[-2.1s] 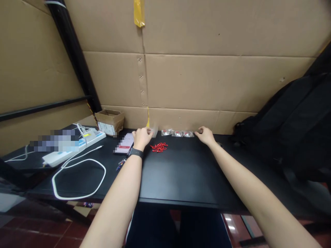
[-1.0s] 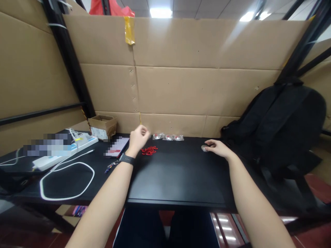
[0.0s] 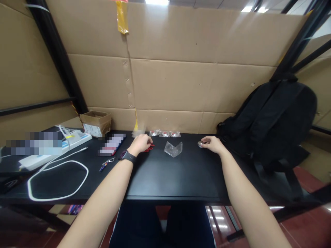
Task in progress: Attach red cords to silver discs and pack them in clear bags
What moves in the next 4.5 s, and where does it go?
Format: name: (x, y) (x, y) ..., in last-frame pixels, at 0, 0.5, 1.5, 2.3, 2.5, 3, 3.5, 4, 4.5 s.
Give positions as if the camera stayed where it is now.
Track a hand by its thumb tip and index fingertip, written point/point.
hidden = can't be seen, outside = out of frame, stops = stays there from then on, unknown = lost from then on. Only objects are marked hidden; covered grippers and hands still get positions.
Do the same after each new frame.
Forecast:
silver disc: (201, 144) (196, 136) (172, 139) (172, 139) (171, 140) (172, 142) (173, 143) (173, 143) (176, 141)
left hand: (149, 144)/(152, 143) (151, 140)/(152, 143) (172, 139)/(172, 141) (171, 141)/(173, 143) (174, 140)/(174, 143) (175, 142)/(176, 145) (177, 143)/(179, 146) (179, 147)/(179, 141) (177, 146)/(178, 140)
right hand: (201, 145)/(201, 141) (193, 137)/(194, 135) (176, 143)/(176, 137) (173, 146)/(176, 140) (173, 145)/(173, 139) (175, 143)/(173, 143) (177, 143)/(176, 143) (178, 140)/(178, 143) (179, 139)/(178, 142)

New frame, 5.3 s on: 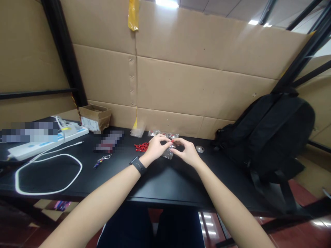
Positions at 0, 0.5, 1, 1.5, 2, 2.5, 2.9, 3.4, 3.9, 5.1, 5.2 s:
silver disc: (172, 145) (170, 145) (173, 174) stops
silver disc: (200, 149) (200, 149) (200, 149) (199, 148) (196, 141) (176, 139) (173, 140) (173, 142) (170, 141) stops
red cord: (171, 143) (170, 143) (175, 170) (176, 174) stops
left hand: (172, 143)/(172, 143) (171, 144)/(170, 145) (176, 173)/(176, 172) (147, 138)/(147, 138) (152, 138)/(153, 140) (172, 140)/(173, 138) (174, 142)/(174, 142) stops
right hand: (171, 150)/(172, 142) (175, 149)/(176, 139) (198, 150)/(197, 144) (199, 150)/(197, 144) (194, 144)/(194, 138) (178, 144)/(178, 136) (177, 146)/(177, 137) (174, 148)/(176, 141) stops

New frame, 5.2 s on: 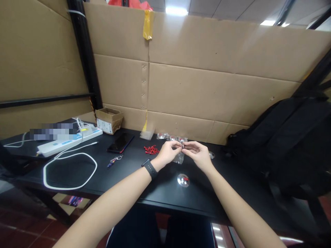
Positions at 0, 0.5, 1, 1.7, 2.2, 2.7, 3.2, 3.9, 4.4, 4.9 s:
silver disc: (183, 180) (183, 180) (183, 180) (183, 180) (183, 180) (183, 180) (183, 180) (183, 180) (184, 180) (186, 171)
silver disc: (183, 146) (183, 146) (183, 146) (182, 147) (183, 146) (182, 148) (183, 147) (185, 149) (173, 149) (175, 144)
red cord: (186, 179) (186, 179) (186, 179) (186, 179) (186, 179) (186, 179) (186, 179) (186, 179) (188, 174) (190, 168)
red cord: (181, 147) (181, 147) (181, 147) (181, 147) (182, 147) (182, 147) (183, 146) (185, 148) (171, 146) (173, 142)
left hand: (184, 148)/(184, 148) (185, 149)/(184, 147) (182, 148)/(183, 149) (185, 151)/(182, 149) (186, 149)/(184, 147) (181, 148)/(183, 148) (186, 147)/(184, 150) (187, 150)/(186, 152) (173, 146)/(171, 149) (174, 142)/(172, 145)
right hand: (184, 151)/(185, 144) (183, 153)/(185, 145) (184, 152)/(184, 145) (182, 152)/(183, 147) (184, 150)/(185, 145) (183, 152)/(183, 145) (186, 147)/(184, 146) (189, 147)/(186, 148) (183, 183)/(179, 174) (192, 171)/(192, 173)

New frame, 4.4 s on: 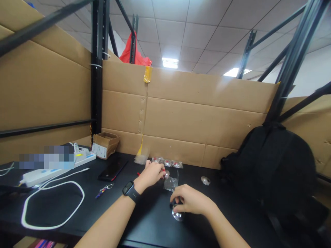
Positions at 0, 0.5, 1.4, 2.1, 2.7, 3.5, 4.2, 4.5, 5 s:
clear plastic bag: (171, 183) (171, 183) (171, 183) (171, 183) (178, 182) (173, 182) (171, 182) (171, 181) (173, 184)
silver disc: (178, 213) (180, 200) (179, 169) (175, 171) (187, 172) (186, 184) (179, 186) (177, 186) (175, 187)
silver disc: (166, 175) (168, 169) (176, 169) (175, 171) (188, 172) (186, 184) (179, 186) (178, 186) (175, 187)
red cord: (182, 204) (183, 197) hidden hidden (191, 171) hidden hidden hidden hidden
red cord: (164, 171) (166, 166) (174, 167) hidden hidden hidden hidden hidden hidden
left hand: (166, 172)/(164, 174) (167, 167)/(165, 171) (177, 167)/(179, 169) (177, 171)/(178, 171) (180, 190)/(182, 184) (181, 202)/(186, 193) (181, 202)/(185, 194) (182, 201)/(185, 196) (176, 207)/(184, 202)
right hand: (176, 216)/(172, 204) (185, 200)/(185, 203) (182, 171)/(181, 172) (177, 178)/(176, 167) (187, 176)/(188, 166) (187, 189)/(183, 182) (182, 190)/(179, 184) (179, 190)/(181, 184) (178, 187)/(177, 179)

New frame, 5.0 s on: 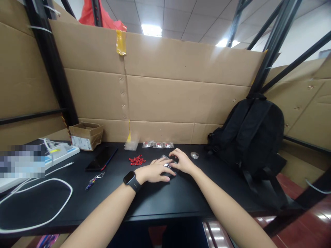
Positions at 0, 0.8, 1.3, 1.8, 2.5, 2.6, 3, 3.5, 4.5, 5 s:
clear plastic bag: (165, 163) (164, 163) (164, 162) (165, 161) (164, 161) (165, 159) (167, 158) (180, 146) (177, 144) (177, 144)
silver disc: (168, 165) (164, 161) (164, 162) (165, 161) (166, 159) (166, 159) (167, 158) (180, 146) (177, 144) (177, 144)
silver disc: (168, 165) (164, 161) (164, 162) (165, 161) (166, 159) (166, 159) (167, 158) (180, 146) (177, 144) (177, 144)
clear plastic bag: hidden hidden hidden hidden hidden hidden hidden hidden (133, 144) (150, 145)
left hand: (169, 181)/(176, 176) (160, 165)/(160, 163) (159, 160)/(161, 156) (160, 157)/(162, 159) (161, 162)/(164, 160) (162, 159)/(163, 161) (163, 158)/(163, 155) (165, 169)/(165, 166) (130, 141)/(130, 142) (152, 146)/(152, 147)
right hand: (171, 164)/(169, 157) (167, 167)/(167, 165) (169, 161)/(169, 162) (170, 161)/(165, 160) (168, 163)/(165, 160) (168, 160)/(165, 159) (169, 161)/(168, 157) (183, 149)/(184, 149) (194, 151)/(193, 148) (194, 158)/(192, 152)

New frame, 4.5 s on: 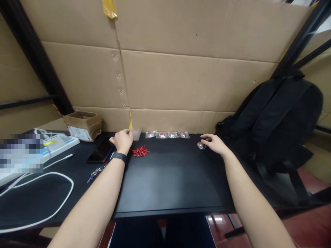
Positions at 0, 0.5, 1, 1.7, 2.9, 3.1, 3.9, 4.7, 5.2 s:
clear plastic bag: (135, 134) (155, 137) (180, 152) (175, 154) stops
silver disc: (201, 145) (202, 144) (202, 144) (190, 138) (175, 147) (175, 146) (174, 146) (177, 152) (165, 153)
red cord: hidden hidden hidden hidden (172, 146) (172, 147) (173, 145) (173, 149) (165, 149)
left hand: (132, 131)/(132, 132) (157, 137)/(156, 138) (180, 161)/(182, 154) (150, 147)/(150, 150) (173, 147)/(174, 146) (174, 147)/(175, 147) (175, 145)/(167, 140) (175, 153)/(177, 151) (165, 152)/(165, 155)
right hand: (202, 141)/(201, 138) (201, 148)/(199, 142) (203, 149)/(201, 142) (191, 146)/(189, 135) (178, 155)/(175, 140) (178, 154)/(175, 140) (177, 148)/(174, 146) (177, 145)/(176, 147) (190, 139)/(189, 139)

